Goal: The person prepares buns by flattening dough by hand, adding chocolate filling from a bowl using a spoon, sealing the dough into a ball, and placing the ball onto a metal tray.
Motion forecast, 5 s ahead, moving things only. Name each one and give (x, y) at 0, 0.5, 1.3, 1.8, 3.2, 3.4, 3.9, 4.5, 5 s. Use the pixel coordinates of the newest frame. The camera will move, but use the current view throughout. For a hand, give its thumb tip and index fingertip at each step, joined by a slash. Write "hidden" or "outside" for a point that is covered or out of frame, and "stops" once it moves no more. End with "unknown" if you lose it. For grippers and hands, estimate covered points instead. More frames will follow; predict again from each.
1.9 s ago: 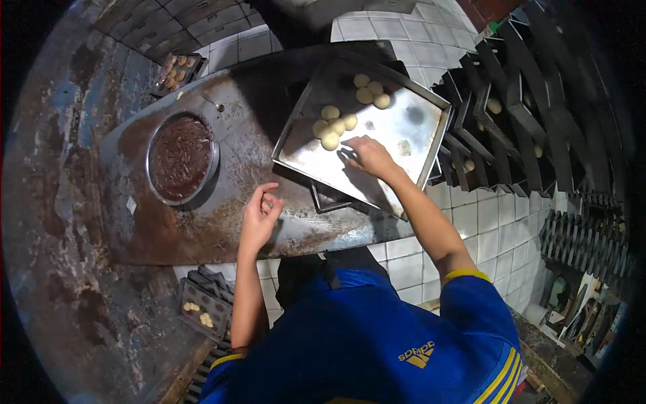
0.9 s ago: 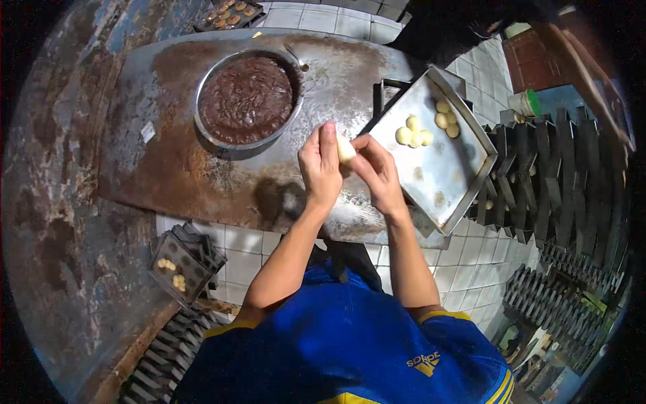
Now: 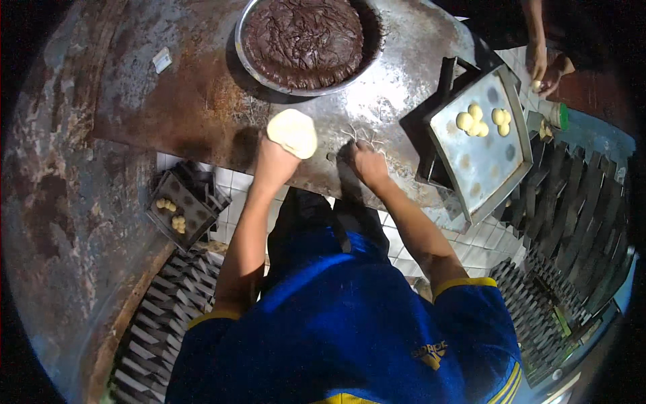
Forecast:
metal spoon: (338, 156) (339, 74) (291, 106) (347, 147) hidden hidden hidden hidden (434, 183)
pale dough ball: (292, 132) (234, 126) (274, 112) (300, 132) (503, 205) (513, 219) (522, 220) (524, 230) (546, 252)
left hand: (307, 140)/(304, 126) (248, 130)/(245, 122) (300, 117)/(287, 103) (320, 139)/(312, 131) (500, 201)/(498, 183) (502, 203)/(501, 183) (515, 216)/(512, 194) (521, 229)/(518, 203) (551, 261)/(565, 243)
right hand: (352, 155)/(357, 146) (356, 78)/(345, 71) (325, 115)/(302, 102) (352, 154)/(353, 137) (510, 223)/(531, 191) (510, 231)/(523, 202) (522, 223)/(529, 208) (526, 231)/(525, 218) (538, 242)/(543, 219)

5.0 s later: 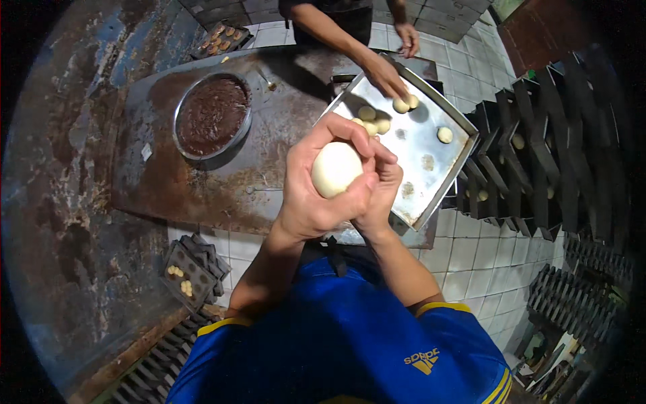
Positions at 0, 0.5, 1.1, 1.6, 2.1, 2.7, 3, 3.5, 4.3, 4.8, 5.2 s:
metal spoon: (262, 189) (262, 189) (262, 189) (262, 189) (262, 189) hidden hidden hidden (236, 132) (242, 137) (248, 136)
pale dough ball: (336, 170) (326, 172) (420, 189) (414, 191) (409, 192) stops
pale dough ball: (382, 125) (382, 125) (382, 125) (382, 125) (382, 128) (307, 159) (238, 146) (185, 170) (171, 186) (170, 185) (176, 179)
left hand: (370, 179)/(362, 136) (369, 165)/(346, 123) (393, 199)/(401, 152) (293, 207)/(282, 170) (297, 204)/(285, 174) (296, 139)/(311, 153) (212, 130)/(247, 130) (205, 162)/(203, 148) (178, 191)/(174, 178) (177, 188)/(175, 180) (183, 184)/(180, 177)
right hand: (340, 170)/(345, 141) (361, 214)/(356, 195) (415, 195)/(419, 182) (400, 184)/(407, 168) (389, 131)/(384, 124) (302, 167)/(309, 159) (233, 131)/(241, 136) (167, 152)/(182, 158) (244, 130)/(243, 128) (246, 124)/(249, 127) (253, 127)/(255, 128)

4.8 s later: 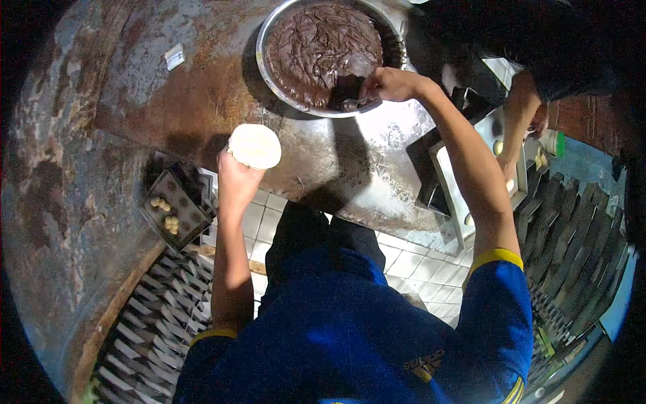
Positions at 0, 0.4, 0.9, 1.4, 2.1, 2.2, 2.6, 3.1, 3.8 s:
metal spoon: (357, 101) (360, 99) (308, 139) (368, 167) hidden hidden hidden hidden hidden
pale dough ball: (254, 146) (270, 140) (300, 143) (314, 151) (470, 227) (480, 230) (510, 252) (518, 266) (543, 255)
left hand: (268, 155)/(261, 138) (280, 152)/(272, 135) (320, 149)/(308, 128) (325, 158)/(311, 142) (449, 223)/(449, 201) (457, 220)/(456, 202) (485, 229)/(482, 206) (499, 236)/(499, 219) (523, 235)/(519, 210)
right hand: (372, 88)/(368, 91) (373, 95)/(370, 93) (354, 153)/(327, 138) (371, 173)/(366, 162) (460, 219)/(455, 204) (471, 233)/(472, 202) (491, 251)/(503, 228) (494, 262)/(520, 235) (526, 232)/(522, 220)

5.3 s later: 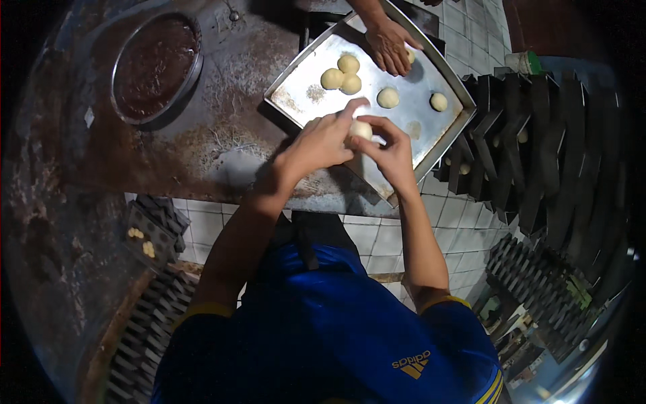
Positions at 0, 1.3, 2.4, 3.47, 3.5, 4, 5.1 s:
metal spoon: hidden hidden hidden (245, 165) (242, 162) (184, 96) (150, 146)
pale dough ball: (348, 65) (347, 70) (143, 121) (119, 164) (118, 164) (110, 162) (120, 157)
left hand: (355, 149)/(358, 104) (363, 121)/(365, 89) (116, 103)/(131, 99) (124, 164)/(122, 155) (124, 164)/(121, 155) (117, 162)/(112, 152) (125, 160)/(125, 151)
right hand: (355, 141)/(361, 122) (361, 75)/(353, 69) (122, 90)/(134, 107) (237, 167)/(243, 157) (233, 166)/(237, 157) (176, 98)/(169, 95) (150, 160)/(134, 150)

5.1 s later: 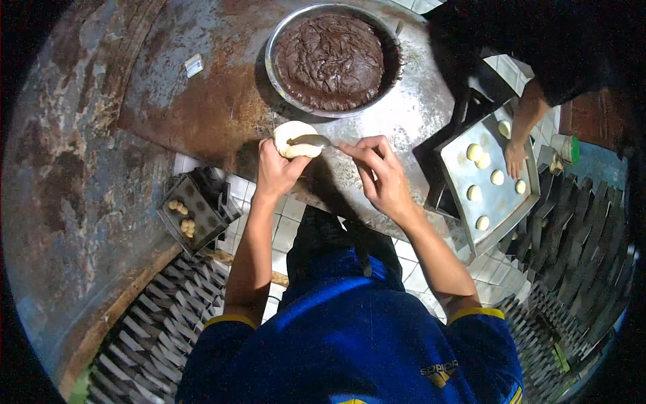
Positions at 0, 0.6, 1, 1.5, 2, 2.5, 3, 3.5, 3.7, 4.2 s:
metal spoon: (323, 142) hidden hidden hidden hidden hidden hidden (459, 210) stops
pale dough ball: (298, 140) (435, 213) (504, 241) (534, 262) (544, 265) (563, 276) (578, 292) (526, 225) (509, 208) hidden
left hand: (311, 150)/(308, 137) (401, 212)/(405, 195) (471, 211)/(468, 194) (502, 230)/(500, 210) (514, 222)/(509, 206) (550, 264)/(559, 243) (540, 266)/(557, 243) (505, 231)/(524, 202) (488, 218)/(498, 180) (405, 201)/(401, 170)
right hand: (359, 168)/(347, 150) (413, 224)/(416, 180) (485, 228)/(505, 192) (514, 237)/(517, 226) (514, 236)/(520, 219) (530, 238)/(530, 216) (527, 269)/(526, 258) (513, 225)/(517, 215) (502, 205)/(507, 198) (499, 187)/(508, 178)

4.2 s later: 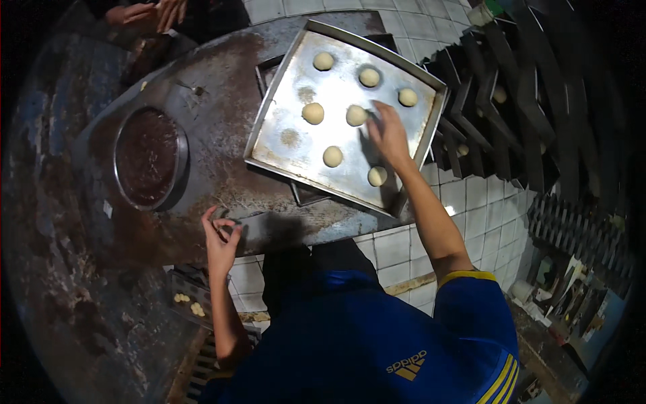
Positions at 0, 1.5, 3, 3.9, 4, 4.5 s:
metal spoon: (248, 216) hidden (166, 190) hidden hidden hidden
pale dough ball: (313, 113) (182, 223) (161, 234) (184, 232) (185, 236) (219, 216)
left hand: (239, 227)/(216, 207) (169, 242)/(154, 223) (160, 241)/(155, 235) (183, 246)/(178, 233) (190, 253)/(185, 234) (203, 234)/(211, 214)
right hand: (366, 124)/(371, 104) (151, 210)/(169, 211) (168, 182)/(167, 183) (181, 262)/(161, 228) (174, 268)/(156, 237) (203, 267)/(171, 215)

